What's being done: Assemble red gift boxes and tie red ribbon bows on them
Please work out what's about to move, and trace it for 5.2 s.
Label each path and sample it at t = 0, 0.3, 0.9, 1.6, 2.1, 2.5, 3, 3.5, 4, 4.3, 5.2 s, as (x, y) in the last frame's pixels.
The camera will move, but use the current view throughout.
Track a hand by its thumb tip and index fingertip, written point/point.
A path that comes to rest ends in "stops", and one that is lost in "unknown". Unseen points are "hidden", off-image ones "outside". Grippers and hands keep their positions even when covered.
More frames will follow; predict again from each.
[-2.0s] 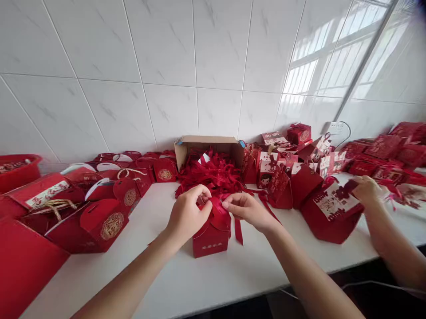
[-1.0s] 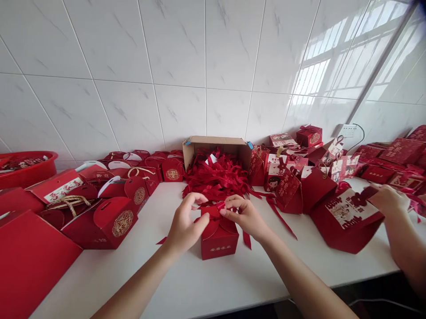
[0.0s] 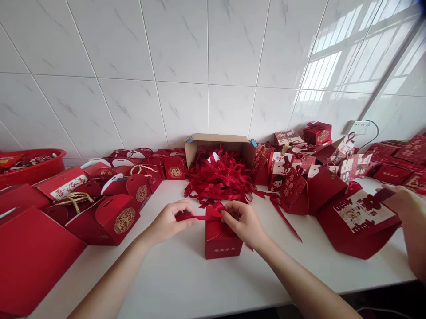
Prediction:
red satin bow ribbon: (213, 215) (218, 209) (220, 204) (218, 213) (216, 216) (216, 215) (219, 215) (221, 211) (221, 213) (222, 212) (221, 218)
left hand: (199, 218)/(194, 220) (211, 206)/(217, 210) (221, 188)/(218, 192) (219, 218)/(213, 219) (214, 216)/(209, 218) (216, 216)/(213, 216) (213, 215)/(219, 215) (214, 209)/(219, 208) (219, 212)/(221, 212) (216, 211)/(220, 211) (215, 220)/(220, 223)
right hand: (222, 212)/(222, 217) (221, 215)/(220, 216) (219, 210)/(222, 225) (218, 211)/(222, 212) (217, 225)/(210, 215) (218, 221)/(212, 221) (223, 217)/(218, 220) (217, 212)/(218, 221) (221, 207)/(218, 216) (229, 212)/(223, 214) (226, 213)/(222, 212)

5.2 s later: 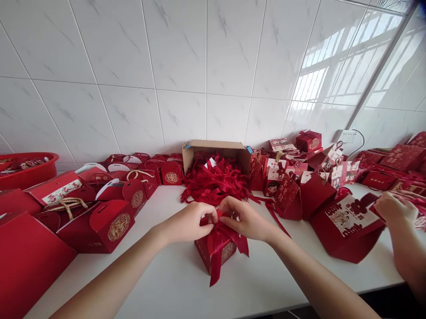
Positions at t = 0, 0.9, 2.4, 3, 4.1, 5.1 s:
left hand: (212, 225)/(217, 228) (212, 225)/(213, 226) (217, 218)/(211, 227) (223, 220)/(209, 226) (223, 223)/(205, 227) (222, 220)/(202, 228)
right hand: (223, 218)/(219, 217) (226, 228)/(213, 237) (226, 225)/(215, 242) (226, 214)/(234, 212) (229, 208)/(243, 209) (230, 209)/(242, 210)

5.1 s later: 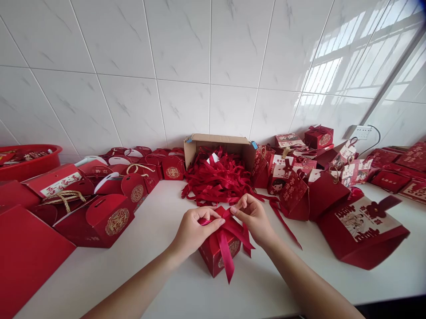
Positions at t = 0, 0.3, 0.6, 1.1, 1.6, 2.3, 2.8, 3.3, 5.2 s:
red satin bow ribbon: (225, 221) (226, 220) (223, 218) (226, 220) (223, 223) (221, 228) (218, 217) (216, 222) hidden
left hand: (222, 220)/(201, 227) (223, 220)/(200, 227) (220, 216)/(207, 226) (222, 220)/(201, 227) (217, 214)/(222, 223) (223, 223)/(201, 230) (216, 210)/(208, 221) (194, 196)/(198, 201) (201, 208)/(200, 208)
right hand: (231, 208)/(245, 209) (232, 206)/(248, 209) (234, 205)/(247, 207) (235, 206)/(254, 212) (238, 198)/(235, 207) (230, 211)/(239, 223) (241, 200)/(234, 210) (221, 220)/(218, 220) unknown

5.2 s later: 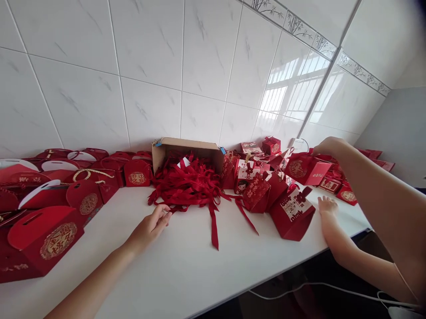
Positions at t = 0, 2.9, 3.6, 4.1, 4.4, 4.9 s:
pile of loose red ribbons: (186, 183) (186, 183) (192, 185) (194, 192) (192, 194) (193, 204)
plain red paper gift bag: hidden (143, 204) (152, 188) (141, 185) stops
plain red paper gift bag: hidden (107, 197) (118, 177) stops
left hand: (171, 214)/(170, 215) (120, 193)/(71, 180) (180, 208)/(179, 193) (181, 207)/(171, 185) (185, 220)/(187, 194) (180, 216)/(185, 202)

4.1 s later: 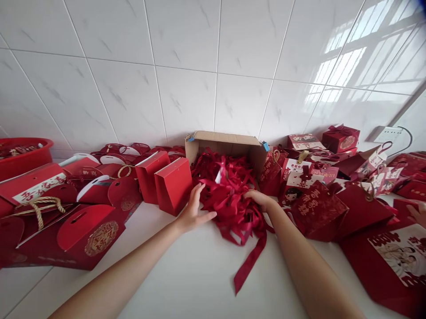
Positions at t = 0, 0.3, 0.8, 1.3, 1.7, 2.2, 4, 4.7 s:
pile of loose red ribbons: (230, 197) (228, 200) (230, 219) (228, 214) (231, 215) (230, 217) (229, 224) (213, 258)
left hand: (214, 211)/(204, 184) (219, 229)/(221, 199) (213, 224)/(219, 208) (208, 230)/(213, 219) (218, 233)/(216, 221) (220, 233)/(214, 222) (231, 282)/(237, 270) (156, 247)/(179, 220)
right hand: (240, 189)/(240, 190) (235, 189)/(236, 171) (229, 217)/(222, 208) (224, 174)/(229, 163) (233, 216)/(231, 216) (221, 175)/(226, 163) (220, 207)/(224, 193) outside/(243, 265)

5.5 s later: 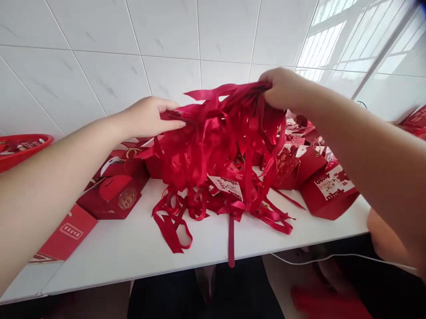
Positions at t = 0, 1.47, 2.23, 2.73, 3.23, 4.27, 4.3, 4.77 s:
pile of loose red ribbons: (216, 151) (238, 170) (216, 120) (220, 154) (221, 171) (218, 190) (218, 192) (211, 192)
left hand: (177, 115)/(180, 119) (220, 145)/(215, 144) outside (212, 121)/(211, 126) (223, 123)/(227, 128) (204, 188)/(201, 174) (199, 198)/(196, 179) (151, 185)/(157, 183)
right hand: (265, 91)/(263, 98) outside/(342, 14) (226, 37)/(224, 28) (247, 90)/(243, 90) (215, 131)/(211, 131) (250, 212)/(237, 185) (248, 216)/(237, 185) (255, 181)/(254, 187)

